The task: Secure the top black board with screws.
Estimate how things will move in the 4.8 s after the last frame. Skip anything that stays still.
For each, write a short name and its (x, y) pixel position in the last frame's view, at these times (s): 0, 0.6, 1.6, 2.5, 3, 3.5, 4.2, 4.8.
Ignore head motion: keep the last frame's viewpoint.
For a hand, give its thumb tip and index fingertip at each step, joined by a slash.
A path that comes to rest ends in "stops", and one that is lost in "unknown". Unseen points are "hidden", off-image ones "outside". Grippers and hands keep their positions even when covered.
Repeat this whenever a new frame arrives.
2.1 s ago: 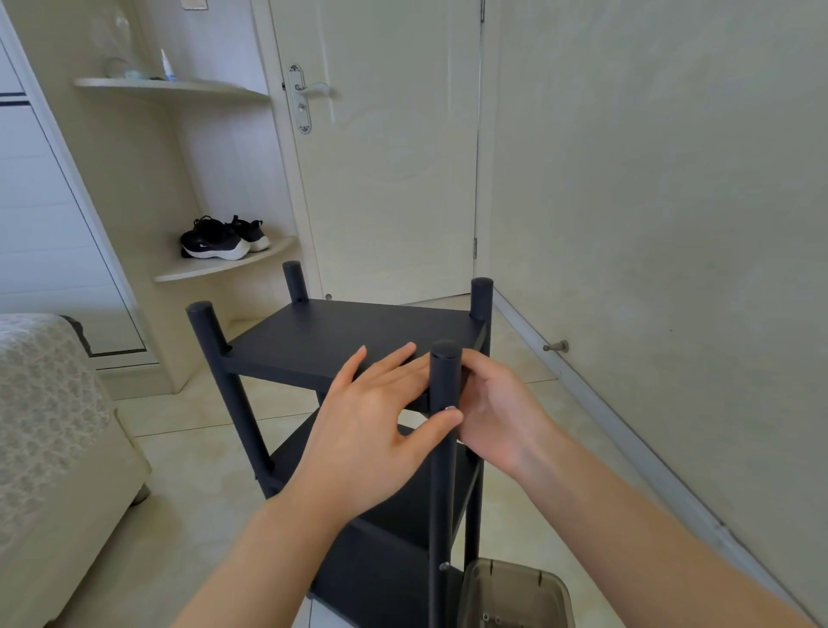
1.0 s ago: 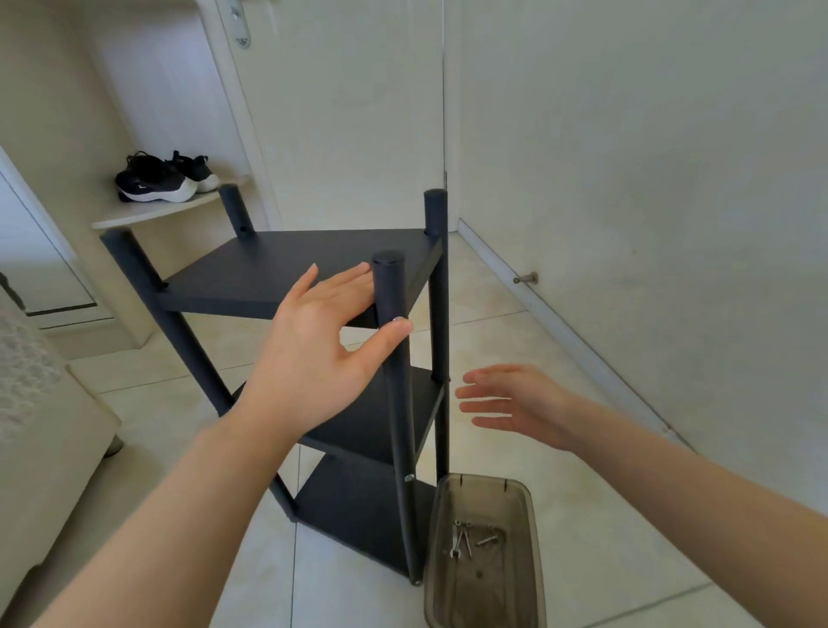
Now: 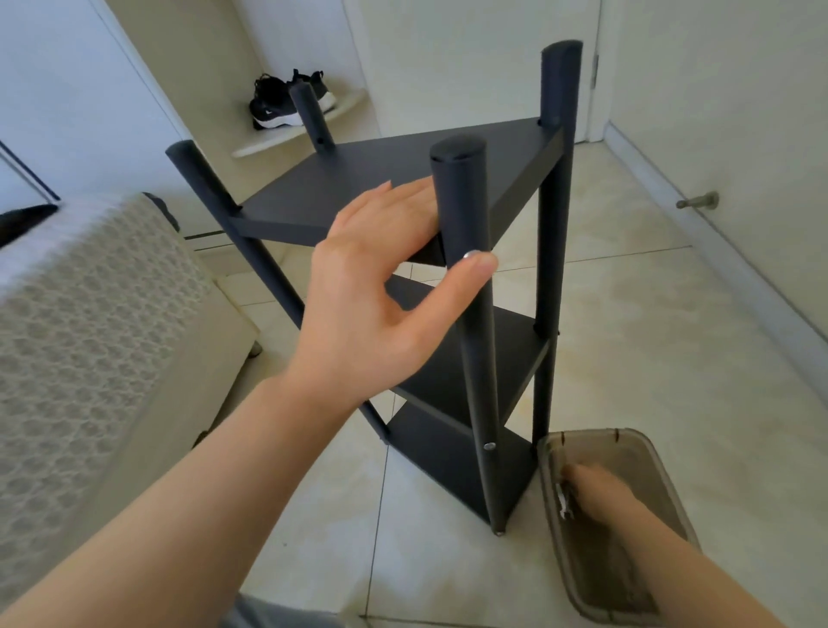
black three-tier shelf rack: (433, 350) (457, 343) (446, 352) (397, 365) (342, 326) (268, 291) (219, 353) (273, 435)
translucent brown plastic bin: (618, 524) (660, 484) (643, 505) (635, 467) stops
left hand: (473, 240)/(469, 213) (480, 235)/(464, 231) (499, 237)/(484, 215) (474, 224)/(477, 193) (363, 169)/(371, 154) (214, 104)/(217, 129) (70, 239)/(66, 242) (115, 431)/(151, 420)
right hand: (564, 480)/(558, 477) (599, 479)/(592, 477) (591, 453)/(581, 459) (508, 338)/(489, 344) (441, 290)/(420, 302) (351, 223)/(344, 243) (227, 248)/(241, 269) (247, 369)/(249, 374)

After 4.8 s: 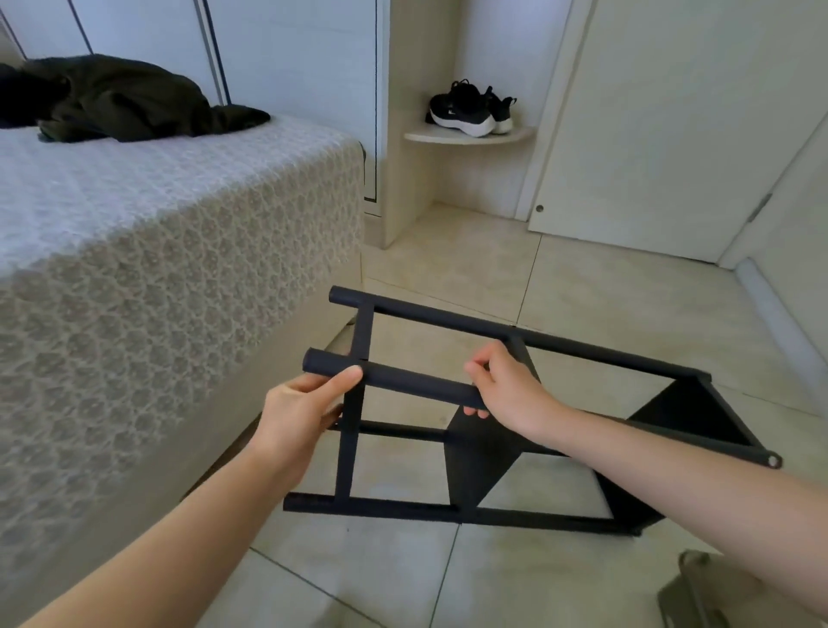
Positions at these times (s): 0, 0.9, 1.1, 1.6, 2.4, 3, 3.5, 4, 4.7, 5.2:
black three-tier shelf rack: (489, 444) (509, 465) (509, 466) (505, 453) (486, 444) (487, 447) (484, 448) (476, 443) (476, 432) (475, 435)
small metal nut: hidden hidden hidden hidden (386, 417) (386, 412) (384, 414) hidden hidden (366, 434)
left hand: (359, 372)/(361, 369) (366, 475)/(358, 464) (362, 483)/(349, 479) (366, 482)/(360, 419) (367, 484)/(370, 382) (365, 492)/(369, 386) (361, 496)/(365, 389) (363, 497)/(358, 390) (363, 492)/(358, 439) (361, 488)/(354, 444)
right hand: (466, 362)/(466, 368) (468, 439)/(471, 448) (466, 439)/(469, 448) (427, 403)/(423, 412) (387, 411)/(380, 416) (385, 413)/(381, 416) (383, 415)/(380, 420) (383, 425)/(381, 438) (365, 426)/(374, 426) (358, 437)/(367, 434)

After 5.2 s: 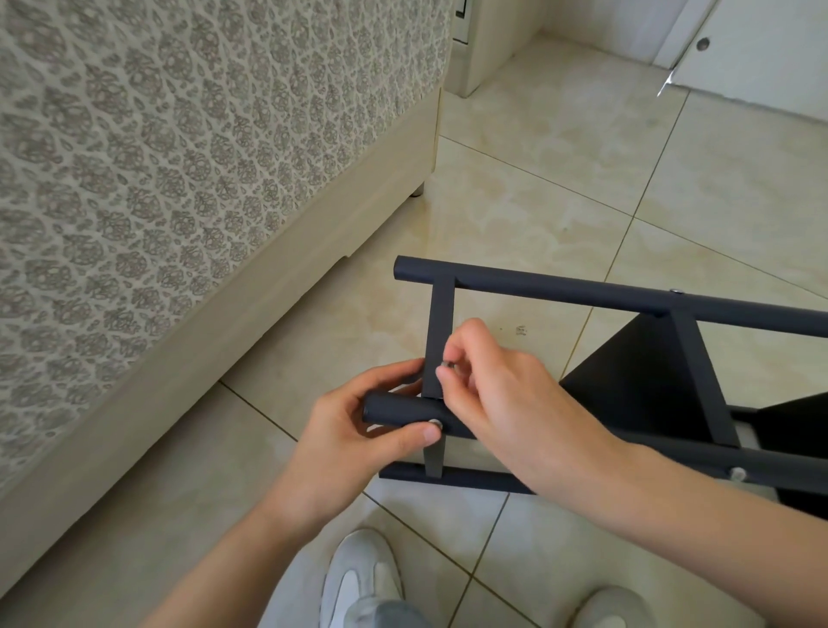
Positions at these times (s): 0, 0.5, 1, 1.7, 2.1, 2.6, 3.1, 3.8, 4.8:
black three-tier shelf rack: (640, 401) (645, 404) (633, 418) (635, 402) (639, 406) (637, 407) (634, 406) stops
small metal nut: (449, 365) (478, 377) (462, 402) (469, 396) (472, 392) (470, 393) (469, 398) stops
left hand: (433, 439)/(425, 369) (435, 431)/(425, 370) (425, 445)/(423, 385) (447, 475)/(422, 449) (448, 474)/(428, 467) (434, 474)/(418, 456) (432, 475)/(414, 454) (412, 290)/(442, 317) (400, 348)/(410, 340)
right hand: (435, 368)/(449, 366) (460, 377)/(448, 394) (409, 448)/(433, 437) (422, 422)/(470, 435) (426, 417)/(482, 424) (418, 418)/(478, 437) (415, 420)/(458, 442) (419, 431)/(461, 437) (419, 434)/(438, 433)

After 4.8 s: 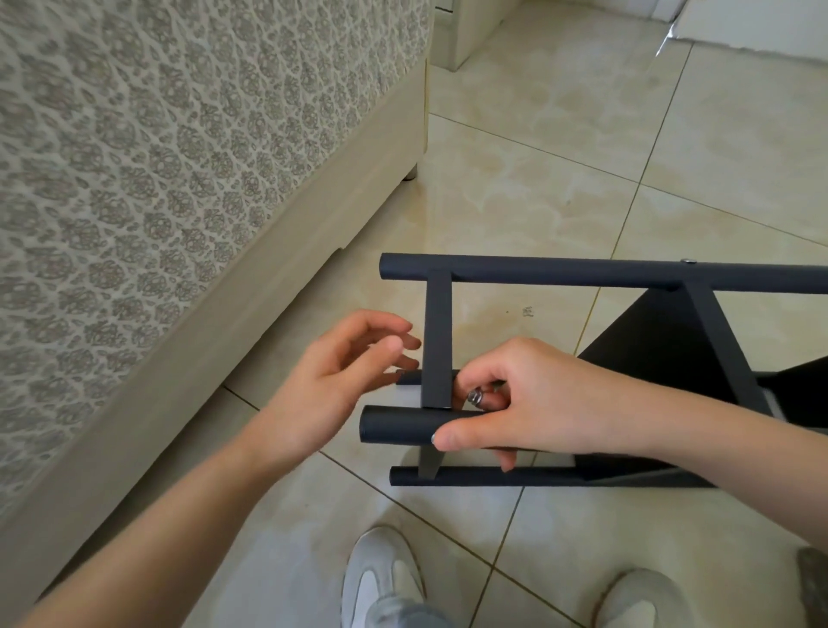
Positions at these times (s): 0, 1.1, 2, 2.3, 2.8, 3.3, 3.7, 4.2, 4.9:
small metal nut: (476, 398) (475, 378) hidden hidden hidden hidden hidden hidden hidden
left hand: (399, 343)/(410, 333) (466, 477)/(477, 369) (457, 442)/(460, 369) (457, 442)/(457, 370) (458, 442)/(458, 373) (459, 444)/(456, 377) (459, 442)/(454, 373) (459, 440)/(451, 372) (465, 437)/(452, 372)
right hand: (424, 436)/(445, 432) (471, 383)/(463, 379) (452, 393)/(441, 408) (445, 413)/(433, 416) (441, 421)/(431, 432) (444, 420)/(431, 431) (440, 423)/(432, 438) stops

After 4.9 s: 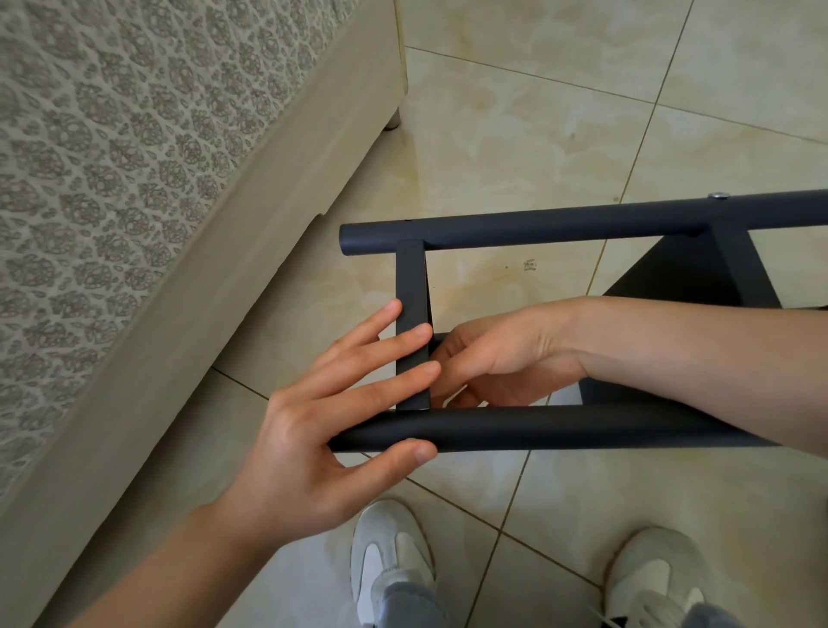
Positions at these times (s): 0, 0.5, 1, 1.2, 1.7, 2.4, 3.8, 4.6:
right hand: (416, 402)/(408, 423) (416, 404)/(400, 420) (420, 401)/(405, 418) (421, 403)/(424, 414) (415, 402)/(409, 413) (428, 410)/(432, 417) (425, 404)/(437, 410) (419, 406)/(414, 417)

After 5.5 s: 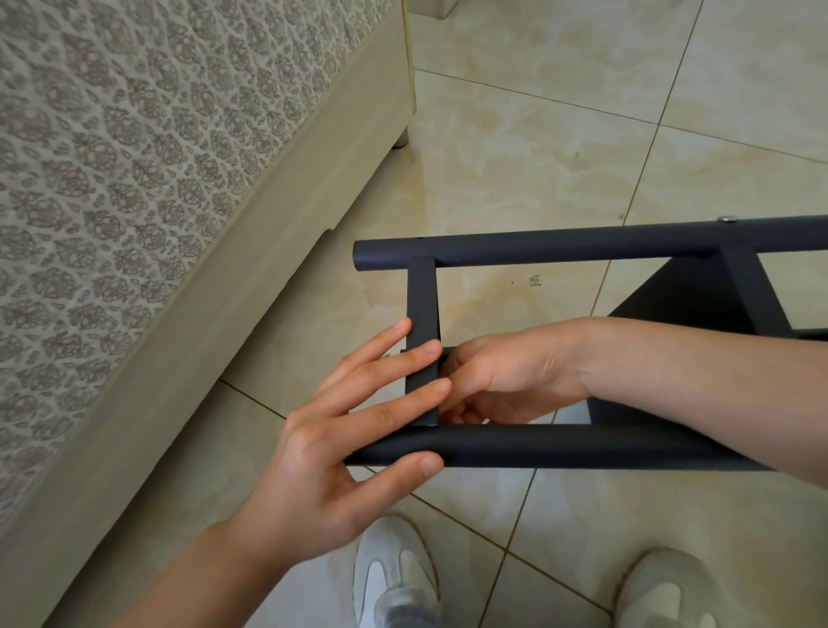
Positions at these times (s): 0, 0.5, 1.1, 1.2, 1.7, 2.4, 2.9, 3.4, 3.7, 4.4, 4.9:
black three-tier shelf rack: (678, 369) (678, 366) (693, 379) (695, 388) (757, 406) (781, 403) outside hidden hidden hidden hidden
left hand: (444, 432)/(436, 368) (444, 430)/(436, 366) (440, 450)/(433, 361) (448, 459)/(408, 338) (417, 448)/(413, 381) (367, 373)/(404, 324) outside unknown
right hand: (421, 416)/(411, 428) (424, 417)/(418, 427) (457, 404)/(439, 431) (471, 409)/(449, 436) (622, 430)/(580, 402) (772, 406)/(704, 374) outside unknown

